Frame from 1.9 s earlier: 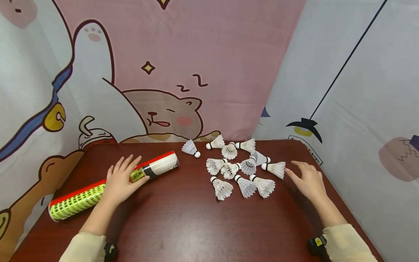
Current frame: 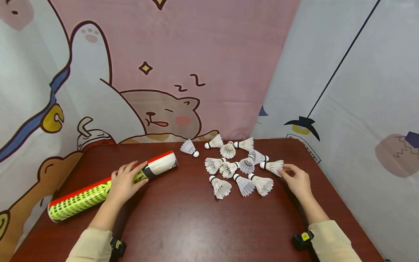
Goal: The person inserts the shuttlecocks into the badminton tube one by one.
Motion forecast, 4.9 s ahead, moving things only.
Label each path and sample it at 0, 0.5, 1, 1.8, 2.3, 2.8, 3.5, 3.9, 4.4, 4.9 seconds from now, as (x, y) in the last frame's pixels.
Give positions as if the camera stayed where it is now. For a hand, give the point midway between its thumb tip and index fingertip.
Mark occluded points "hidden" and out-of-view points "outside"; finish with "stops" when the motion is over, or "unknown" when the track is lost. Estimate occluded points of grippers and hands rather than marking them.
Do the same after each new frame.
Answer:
red, yellow and white badminton tube: (114, 186) (115, 187) (114, 187) (117, 186) (119, 185) (123, 184) (131, 184) (135, 184) (138, 183) (139, 184)
white feather shuttlecock: (273, 167) (272, 165) (272, 165) (274, 166) (274, 164) (272, 163) (268, 158) (263, 157) (253, 156) (239, 157)
left hand: (151, 172) (150, 173) (151, 173) (152, 174) (153, 175) (156, 174) (162, 178) (166, 179) (168, 181) (170, 181)
right hand: (286, 169) (284, 168) (285, 168) (288, 167) (288, 167) (288, 166) (285, 163) (280, 162) (269, 162) (255, 162)

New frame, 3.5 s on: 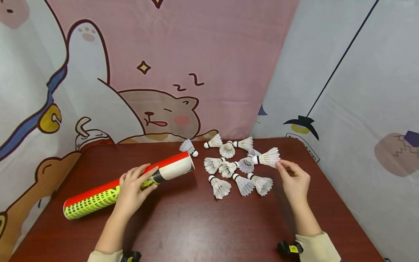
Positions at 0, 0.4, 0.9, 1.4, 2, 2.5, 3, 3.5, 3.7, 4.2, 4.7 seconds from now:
red, yellow and white badminton tube: (130, 185) (134, 185) (137, 184) (138, 185) (139, 185) stops
white feather shuttlecock: (267, 158) (263, 156) (253, 156) (238, 157) (224, 160) (216, 161) (210, 163) (207, 164) stops
left hand: (161, 178) (165, 179) (167, 181) (169, 182) (170, 182) stops
right hand: (284, 163) (280, 162) (269, 162) (255, 162) (240, 163) (230, 165) (223, 167) (217, 170) (216, 170) (214, 172) (212, 172)

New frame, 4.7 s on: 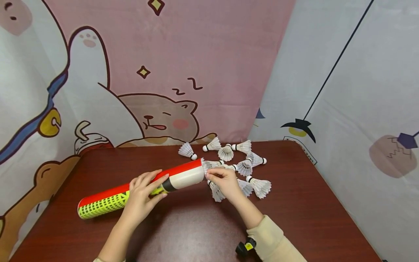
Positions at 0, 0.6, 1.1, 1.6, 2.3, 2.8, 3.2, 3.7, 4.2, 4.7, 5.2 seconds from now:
right hand: (210, 175) (208, 174) (208, 178) (212, 175) (223, 178) (234, 178) (244, 179) (250, 183) stops

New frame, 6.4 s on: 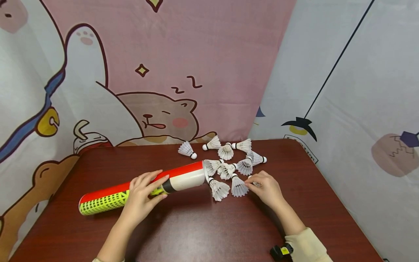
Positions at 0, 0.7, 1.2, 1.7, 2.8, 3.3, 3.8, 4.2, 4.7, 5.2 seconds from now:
pale lavender-white shuttlecock: (238, 186) (245, 189) (244, 186) (241, 182) (223, 174) (216, 174) (213, 174) (210, 174) stops
right hand: (251, 185) (255, 180) (255, 177) (254, 173) (238, 165) (229, 165) (223, 166) (220, 168) (215, 171) (211, 173)

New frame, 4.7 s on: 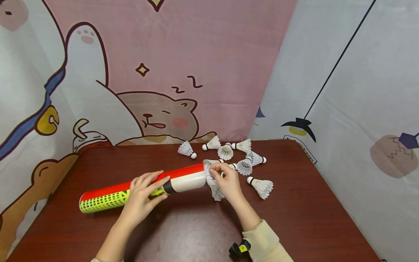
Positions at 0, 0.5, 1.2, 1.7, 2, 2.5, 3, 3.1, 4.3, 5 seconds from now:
right hand: (215, 171) (211, 173) (210, 175) (213, 174) (218, 175) (226, 177) (230, 181) (230, 181) (230, 187) (232, 187)

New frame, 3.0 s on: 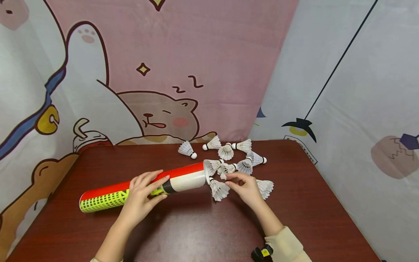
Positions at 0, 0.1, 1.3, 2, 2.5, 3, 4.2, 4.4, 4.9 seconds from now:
white feather shuttlecock: (219, 189) (219, 189) (218, 189) (219, 191) (221, 189) (223, 185) (226, 179) (224, 179) (221, 178)
right hand: (231, 181) (231, 181) (230, 187) (232, 187) (234, 185) (238, 181) (242, 176) (241, 175) (236, 173)

